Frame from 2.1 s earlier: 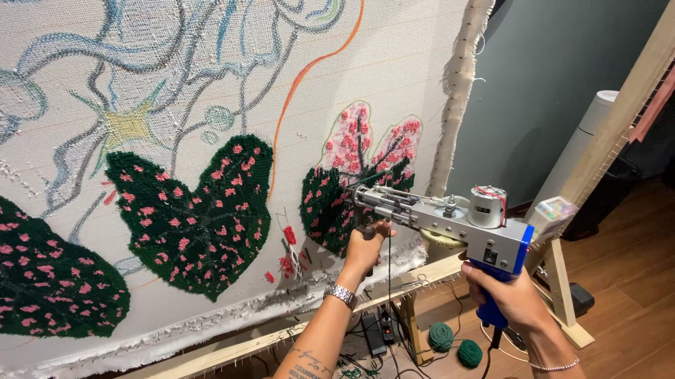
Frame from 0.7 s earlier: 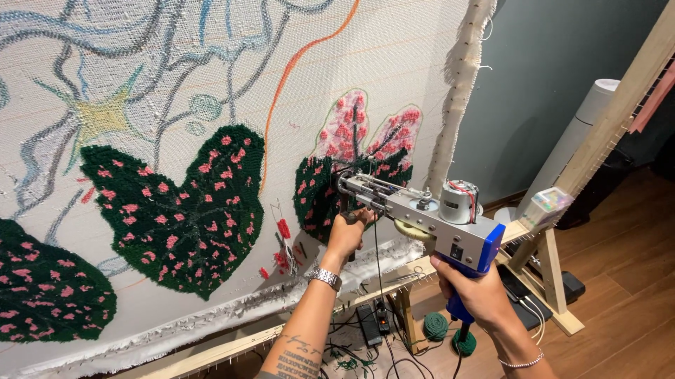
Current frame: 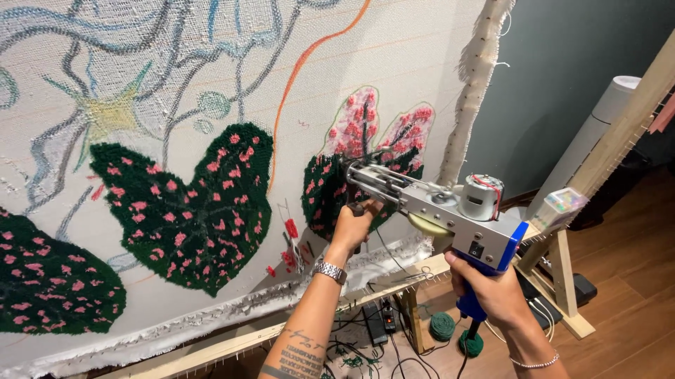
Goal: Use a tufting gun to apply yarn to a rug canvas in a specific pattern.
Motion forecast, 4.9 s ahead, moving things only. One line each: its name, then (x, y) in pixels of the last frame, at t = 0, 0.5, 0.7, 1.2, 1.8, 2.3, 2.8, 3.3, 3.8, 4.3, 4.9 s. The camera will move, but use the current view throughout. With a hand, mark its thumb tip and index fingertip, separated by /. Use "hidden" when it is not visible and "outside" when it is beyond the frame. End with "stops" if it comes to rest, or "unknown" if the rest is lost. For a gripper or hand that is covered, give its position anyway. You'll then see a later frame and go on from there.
silver and blue tufting gun: (454, 215) (460, 211) (471, 217) (499, 215) (509, 221) (509, 226) (505, 225) (510, 219) (501, 221) (496, 224) (502, 223)
left hand: (380, 203)/(380, 201) (376, 203)/(381, 198) (386, 214)/(389, 203) (406, 207)/(418, 205) (348, 191)/(375, 198) (341, 187)/(352, 189) (352, 195)/(357, 198) (353, 189)/(359, 197) (362, 211)/(366, 209) (409, 224)/(408, 212) (405, 217)/(407, 218)
right hand: (450, 257)/(454, 264) (454, 254)/(452, 252) (470, 263)/(474, 261) (501, 266)/(503, 259) (515, 271)/(510, 262) (514, 280)/(509, 272) (510, 279)/(507, 271) (514, 275)/(512, 267) (507, 273)/(501, 264) (505, 276)/(498, 263) (514, 280)/(505, 274)

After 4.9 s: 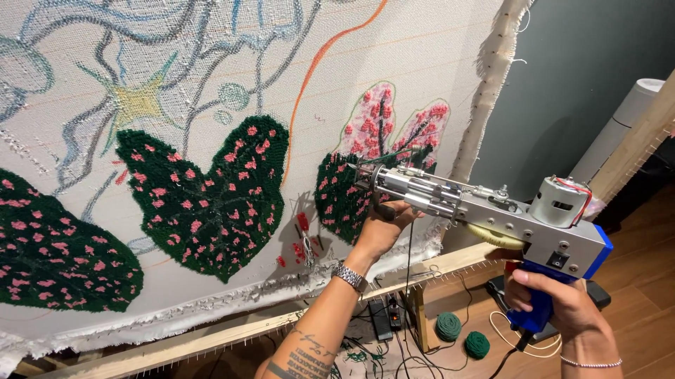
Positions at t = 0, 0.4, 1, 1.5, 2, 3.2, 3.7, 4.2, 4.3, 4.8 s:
silver and blue tufting gun: (512, 220) (513, 218) (493, 217) (488, 216) (476, 212) (465, 207) (471, 203) (479, 207) (486, 210) (512, 210)
left hand: (414, 211)/(416, 212) (422, 218)/(420, 217) (417, 225)/(413, 228) (416, 222)/(410, 227) (409, 215)/(406, 219) (403, 205)/(399, 207) (403, 199)/(401, 193) (407, 203)/(400, 199) (408, 207)/(399, 210) (426, 201)/(433, 206)
right hand: (521, 276)/(512, 270) (521, 273)/(517, 268) (498, 270)/(490, 264) (495, 267)/(485, 259) (480, 262)/(475, 260) (465, 256)/(457, 251) (470, 253)/(464, 249) (481, 262)/(473, 253) (490, 267)/(484, 258) (517, 268)/(515, 257)

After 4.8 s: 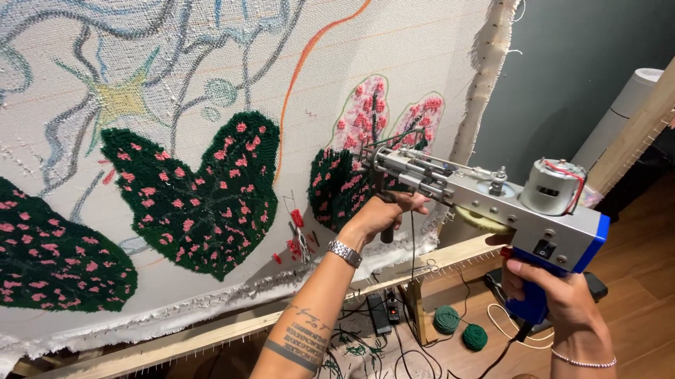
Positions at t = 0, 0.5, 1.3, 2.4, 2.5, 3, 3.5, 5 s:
silver and blue tufting gun: (507, 206) (504, 214) (481, 215) (456, 210) (457, 210) (464, 206) (472, 201) (517, 215)
left hand: (421, 198)/(428, 203) (410, 219)/(410, 223) (399, 230)/(405, 233) (398, 213)/(393, 218) (399, 212)/(392, 217) (395, 209)/(398, 210) (401, 204)/(400, 203) (419, 218)/(424, 217)
right hand: (513, 264)/(510, 254) (502, 266)/(502, 261) (488, 268)/(483, 262) (457, 262)/(449, 256) (457, 262)/(449, 256) (463, 259)/(454, 253) (471, 257)/(463, 252) (526, 272)/(518, 262)

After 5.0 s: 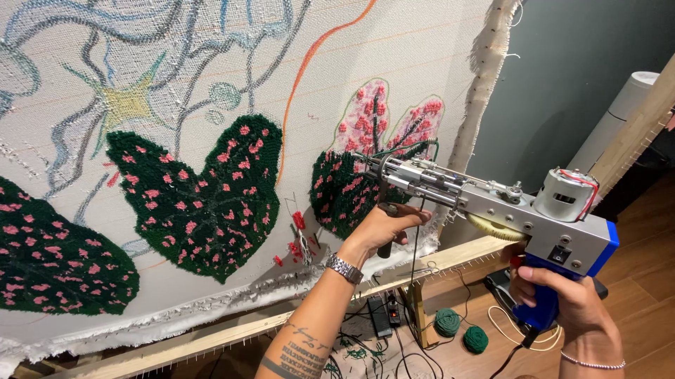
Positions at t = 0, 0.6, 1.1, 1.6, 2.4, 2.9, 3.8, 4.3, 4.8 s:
silver and blue tufting gun: (517, 216) (511, 214) (486, 210) (483, 207) (458, 205) (463, 204) (503, 216) (513, 213) (525, 220)
left hand: (420, 219)/(425, 217) (413, 226)/(423, 224) (401, 227)/(409, 229) (402, 225)/(409, 224) (395, 205)/(391, 210) (394, 204)/(397, 205) (421, 207)/(422, 198) (416, 205)/(414, 194) (348, 169)/(360, 171)
right hand: (526, 271)/(517, 262) (522, 271)/(517, 262) (495, 266)/(494, 261) (489, 261)/(479, 250) (458, 259)/(450, 253) (465, 259)/(455, 250) (507, 276)/(503, 262) (512, 256)/(511, 246) (525, 267)/(525, 250)

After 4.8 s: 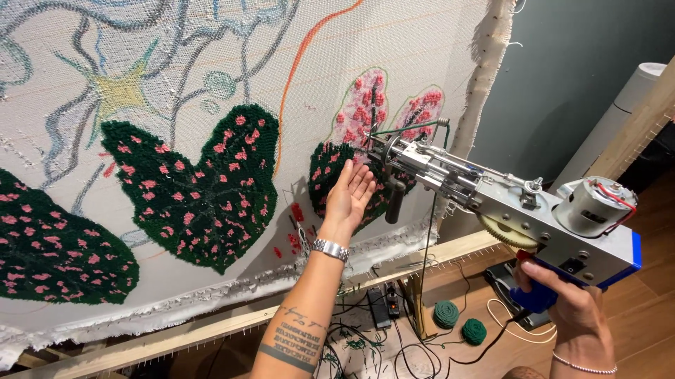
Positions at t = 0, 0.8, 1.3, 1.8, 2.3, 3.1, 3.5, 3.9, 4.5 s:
silver and blue tufting gun: (530, 218) (518, 216) (502, 223) (506, 219) (512, 217) (500, 215) (489, 212) (483, 208) (452, 209)
left hand: (348, 163)/(361, 165) (373, 190)/(376, 185) (413, 218)/(418, 217) (407, 207)/(411, 206) (406, 213)/(417, 210) (407, 223)/(415, 223) (409, 216)/(411, 219) (405, 215)/(409, 217) (394, 202)/(399, 206)
right hand: (530, 266)/(529, 249) (520, 263)/(525, 248) (510, 273)/(507, 267) (512, 269)/(509, 268) (516, 267)/(504, 262) (507, 262)/(505, 261) (496, 258)/(493, 262) (490, 256)/(484, 257) (459, 259)/(466, 259)

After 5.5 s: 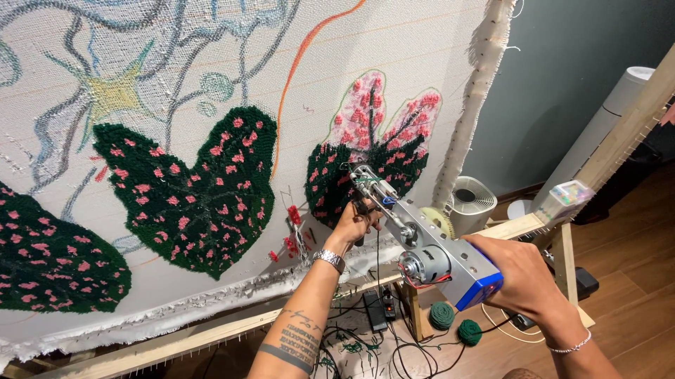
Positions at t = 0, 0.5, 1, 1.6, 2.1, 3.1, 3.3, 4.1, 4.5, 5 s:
silver and blue tufting gun: (422, 239) (425, 240) (477, 233) (537, 219) (552, 222) (357, 248) (343, 270) (335, 263) (360, 255) (395, 253)
small metal scissors: (421, 262) (421, 262) (421, 262) (421, 262) (421, 262) hidden hidden hidden (422, 223) (417, 183)
left hand: (383, 212)/(386, 206) (375, 216)/(383, 201) (413, 224)/(416, 210) (367, 186)/(366, 185) (346, 168)/(342, 172) (296, 264)/(301, 270) (277, 289)/(278, 287) (271, 266)/(273, 253) (291, 250)/(286, 237) (325, 225)/(321, 207)
right hand: (467, 284)/(459, 238) (469, 283)/(462, 239) (510, 288)/(506, 256) (550, 284)/(538, 265) (567, 290)/(555, 268) (410, 272)/(400, 267) (420, 278)/(419, 271) (421, 276)/(413, 267) (420, 229)/(425, 209) (397, 175)/(388, 168)

